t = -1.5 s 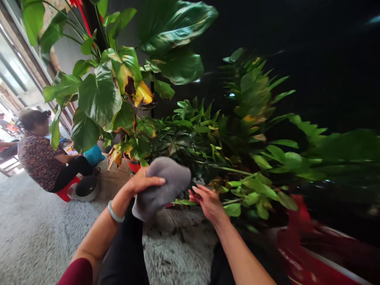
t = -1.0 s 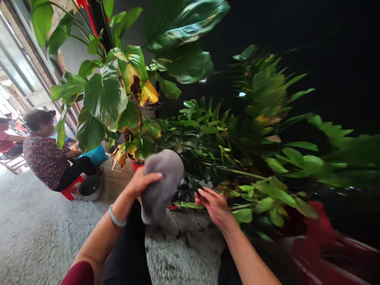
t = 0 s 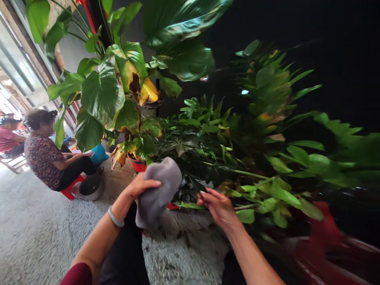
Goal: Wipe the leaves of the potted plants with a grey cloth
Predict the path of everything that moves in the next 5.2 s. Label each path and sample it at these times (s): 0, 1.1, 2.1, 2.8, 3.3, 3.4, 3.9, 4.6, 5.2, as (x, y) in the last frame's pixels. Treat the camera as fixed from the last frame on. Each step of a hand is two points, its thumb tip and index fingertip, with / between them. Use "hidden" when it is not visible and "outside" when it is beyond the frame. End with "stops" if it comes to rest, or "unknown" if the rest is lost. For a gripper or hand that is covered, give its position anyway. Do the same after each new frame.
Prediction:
grey cloth: (159, 190) (183, 190) (158, 207) (164, 183) (209, 173) (211, 158) (160, 156) (154, 193) (167, 205)
left hand: (161, 183)/(161, 179) (177, 191)/(179, 183) (160, 196)/(161, 191) (164, 178)/(165, 172) (208, 174)/(206, 168) (211, 167)/(208, 161) (164, 155)/(161, 152) (163, 184)/(160, 180) (175, 194)/(173, 189)

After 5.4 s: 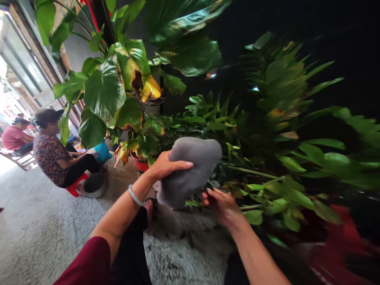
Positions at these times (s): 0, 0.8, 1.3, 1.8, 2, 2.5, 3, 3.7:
grey cloth: (188, 170) (190, 200) (197, 188) (202, 180) (182, 186) (165, 210) (161, 206) (156, 198)
left hand: (192, 166)/(190, 162) (199, 200)/(194, 199) (206, 189)/(200, 187) (211, 182)/(207, 178) (184, 181)/(181, 176) (171, 193)/(168, 189) (167, 189)/(165, 186) (157, 179)/(154, 176)

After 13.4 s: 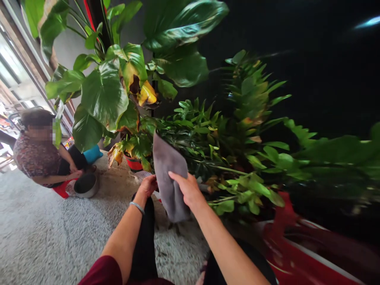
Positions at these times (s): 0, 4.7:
grey cloth: (170, 178) (188, 213)
right hand: (168, 177)/(169, 175) (194, 189)/(196, 190)

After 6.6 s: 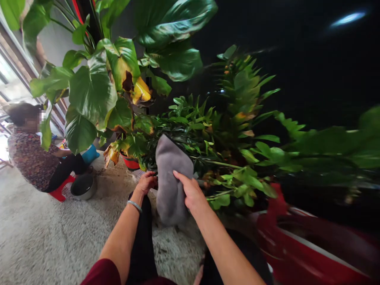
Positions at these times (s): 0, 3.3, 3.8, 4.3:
grey cloth: (172, 179) (155, 173) (174, 183) (180, 218)
right hand: (171, 174)/(172, 174) (152, 172)/(154, 171) (178, 176)/(178, 176) (181, 203)/(180, 203)

